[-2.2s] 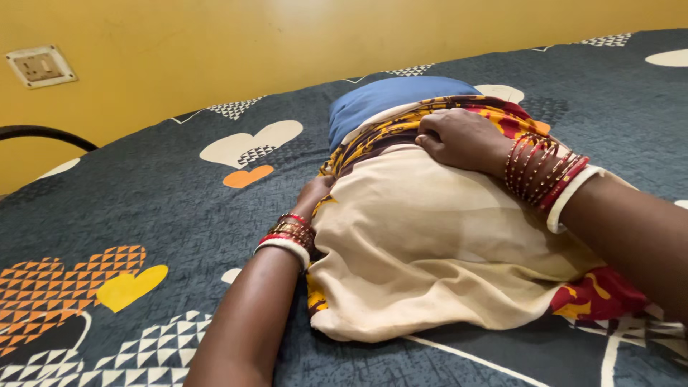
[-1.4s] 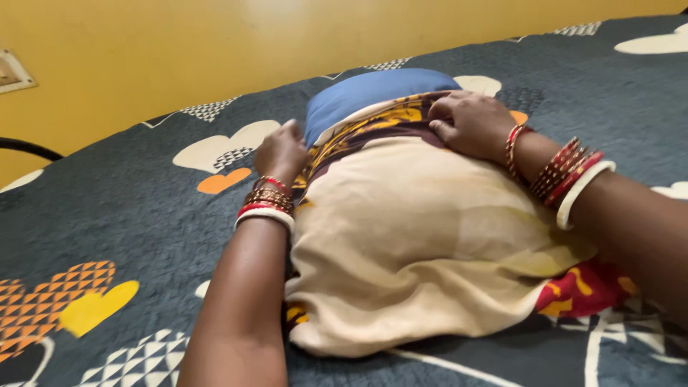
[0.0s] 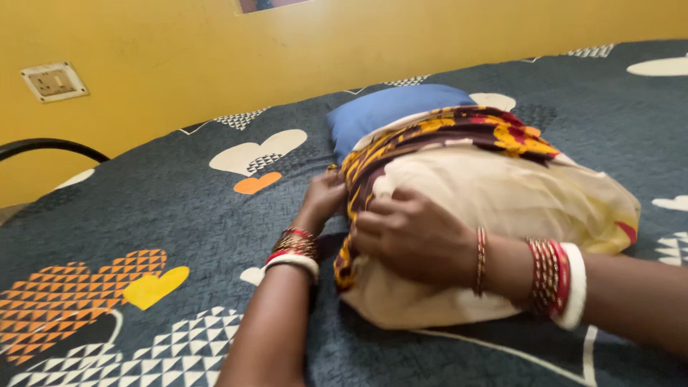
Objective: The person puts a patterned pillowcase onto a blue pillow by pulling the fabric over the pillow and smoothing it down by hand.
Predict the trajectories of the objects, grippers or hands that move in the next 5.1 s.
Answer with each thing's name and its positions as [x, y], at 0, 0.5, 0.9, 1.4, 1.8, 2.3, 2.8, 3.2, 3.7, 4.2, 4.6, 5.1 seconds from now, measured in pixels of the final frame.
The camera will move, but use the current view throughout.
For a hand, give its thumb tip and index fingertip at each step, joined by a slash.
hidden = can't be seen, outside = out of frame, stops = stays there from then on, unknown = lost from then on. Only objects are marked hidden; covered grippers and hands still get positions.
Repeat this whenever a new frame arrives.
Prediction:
cream, red and yellow patterned pillowcase: [473, 199] [476, 201] [476, 207] [466, 213] [461, 212] [463, 212] [459, 213] [463, 212] [458, 210] [464, 211] [446, 197] [450, 190]
left hand: [353, 187]/[355, 185] [350, 159]/[360, 160] [337, 138]/[345, 152] [357, 184]/[355, 181] [350, 166]/[345, 167] [360, 189]/[356, 187] [355, 169]/[349, 168] [370, 164]/[367, 165] [398, 145]/[403, 139] [458, 137]/[450, 131] [572, 204]/[556, 172] [584, 188]/[581, 159]
right hand: [369, 251]/[369, 244] [370, 253]/[368, 248] [361, 282]/[363, 269] [414, 159]/[415, 150] [430, 144]/[431, 141] [430, 148]/[431, 144] [432, 148]/[431, 144] [444, 148]/[441, 144] [518, 165]/[516, 159] [511, 146]/[511, 141] [564, 190]/[555, 186] [551, 168]/[535, 168]

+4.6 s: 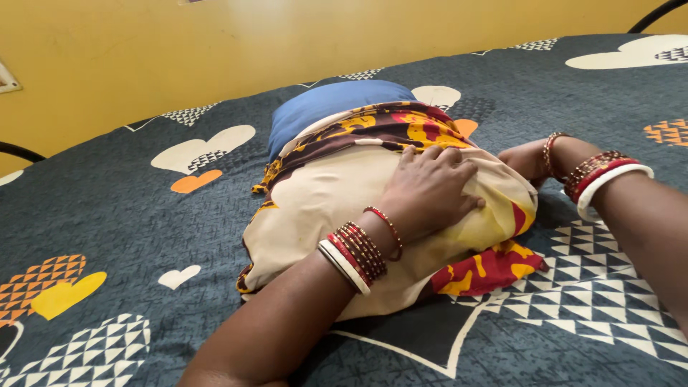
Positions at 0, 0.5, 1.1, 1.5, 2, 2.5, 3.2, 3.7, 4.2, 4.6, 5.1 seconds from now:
cream, red and yellow patterned pillowcase: [376, 199] [378, 192] [376, 192] [402, 209] [382, 214] [389, 213] [391, 202] [388, 202] [391, 205] [393, 209] [399, 204]
left hand: [480, 204]/[469, 173] [490, 188]/[487, 159] [481, 169]/[476, 160] [396, 171]/[388, 155] [335, 182]/[326, 179] [336, 148]/[324, 149] [287, 214]/[279, 210] [280, 171]/[282, 175] [295, 178]/[291, 174] [328, 174]/[321, 166] [326, 155]/[320, 152]
right hand: [492, 186]/[486, 182] [478, 166]/[465, 165] [468, 150]/[461, 149] [435, 130]/[434, 124] [376, 195]/[388, 176] [379, 173]/[387, 169] [396, 156]/[402, 155] [405, 150]/[408, 146] [405, 155]/[410, 155] [418, 166]/[417, 158] [482, 175]/[484, 171]

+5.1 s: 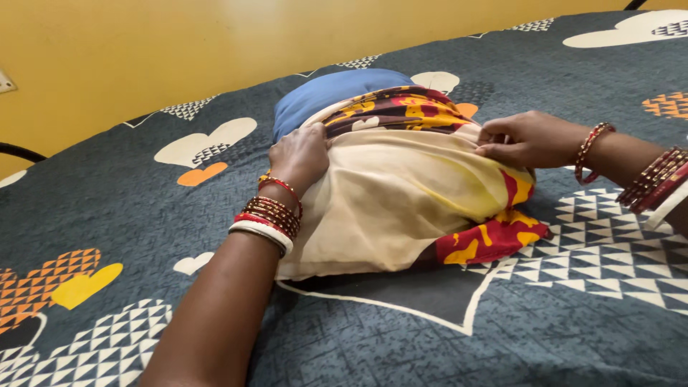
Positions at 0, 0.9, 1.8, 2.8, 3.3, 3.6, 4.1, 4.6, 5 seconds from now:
cream, red and yellow patterned pillowcase: [400, 185] [381, 171] [372, 162] [371, 175] [386, 189] [392, 198] [388, 182] [389, 175] [396, 162]
blue pillow: [338, 87] [338, 87] [337, 85] [337, 85] [339, 88] [333, 87] [324, 91] [316, 88] [307, 84]
left hand: [327, 139]/[320, 137] [466, 200]/[484, 172] [519, 151]/[508, 138] [511, 175]/[509, 158] [308, 158]/[300, 153] [278, 189]/[282, 183] [278, 177]/[274, 175] [273, 210]/[289, 202] [285, 146]/[295, 138]
right hand: [481, 154]/[483, 150] [532, 184]/[520, 185] [472, 160]/[455, 145] [493, 147]/[505, 157] [415, 161]/[412, 151] [313, 210]/[301, 188] [290, 238]/[289, 230] [297, 212]/[309, 203] [261, 216]/[245, 184]

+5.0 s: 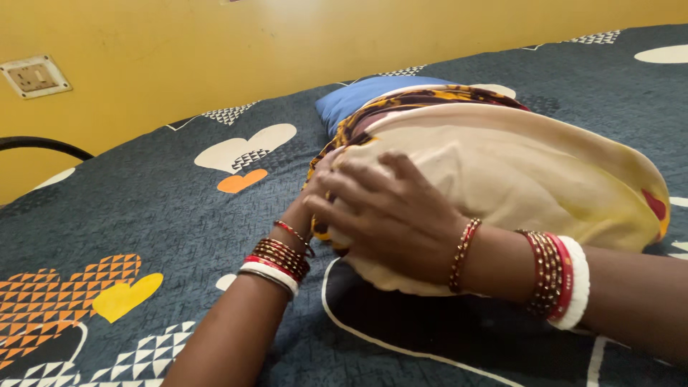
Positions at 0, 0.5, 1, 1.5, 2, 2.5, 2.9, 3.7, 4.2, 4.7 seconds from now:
cream, red and yellow patterned pillowcase: [478, 183] [485, 183] [458, 208] [454, 214] [455, 216] [459, 210] [452, 211] [459, 207] stops
blue pillow: [376, 89] [382, 91] [387, 98] [394, 99] stops
left hand: [343, 154]/[353, 146] [356, 160]/[348, 152] [342, 180]/[344, 173] [359, 168]/[353, 171] [358, 166]/[353, 165] [356, 154]/[348, 153] [384, 166]/[372, 162] [370, 146]/[360, 145] [410, 152]/[404, 148] [377, 169]/[364, 165]
right hand: [333, 236]/[319, 197] [352, 275]/[336, 257] [428, 142]/[429, 131] [432, 144]/[431, 135] [434, 144]/[431, 138] [484, 154]/[488, 151] [471, 134]/[476, 131] [498, 144]/[496, 141] [489, 136]/[494, 130] [490, 136]/[497, 131]

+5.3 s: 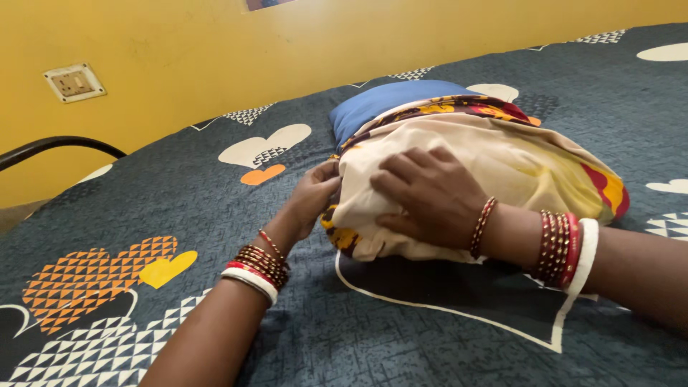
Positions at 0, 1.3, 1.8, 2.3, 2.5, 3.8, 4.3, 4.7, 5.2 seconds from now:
cream, red and yellow patterned pillowcase: [473, 170] [462, 181] [463, 184] [461, 187] [461, 191] [458, 188] [469, 167] [473, 171] [472, 173]
left hand: [348, 177]/[359, 174] [339, 189]/[341, 191] [356, 164]/[352, 167] [350, 179]/[350, 187] [346, 191]/[349, 188] [344, 208]/[352, 208] [344, 174]/[344, 179] [348, 193]/[351, 175] [358, 177]/[360, 176]
right hand: [382, 224]/[376, 183] [397, 188]/[417, 185] [414, 180]/[426, 179] [404, 207]/[419, 207] [420, 182]/[436, 184] [432, 155]/[436, 149] [385, 234]/[382, 213] [417, 249]/[411, 238] [403, 237]/[408, 230]

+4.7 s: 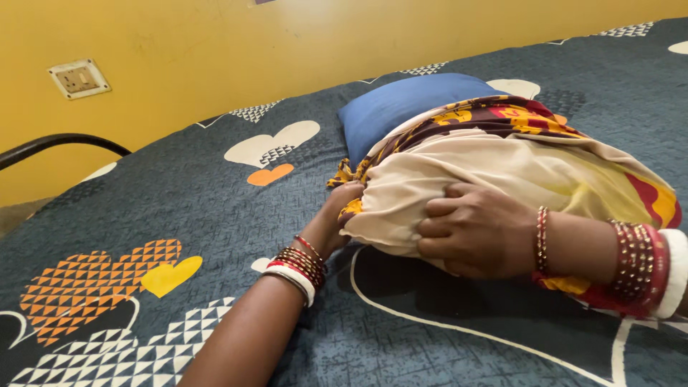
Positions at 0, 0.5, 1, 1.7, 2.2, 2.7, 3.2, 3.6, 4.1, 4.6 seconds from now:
cream, red and yellow patterned pillowcase: [500, 177] [498, 179] [479, 199] [486, 186] [462, 172] [461, 179] [448, 176] [458, 162] [462, 173] [451, 173]
left hand: [360, 199]/[363, 180] [370, 181]/[372, 180] [388, 166]/[388, 172] [483, 247]/[476, 186] [521, 243]/[538, 199] [578, 218]/[586, 173] [635, 207]/[628, 200] [624, 188]/[629, 174] [655, 199]/[669, 197] [621, 142]/[629, 138]
right hand: [440, 263]/[433, 251] [425, 250]/[431, 243] [459, 167]/[468, 163] [570, 222]/[594, 206] [609, 190]/[616, 201] [631, 192]/[624, 202] [640, 197]/[631, 205] [595, 199]/[593, 202] [634, 203]/[620, 201] [623, 175]/[608, 192]

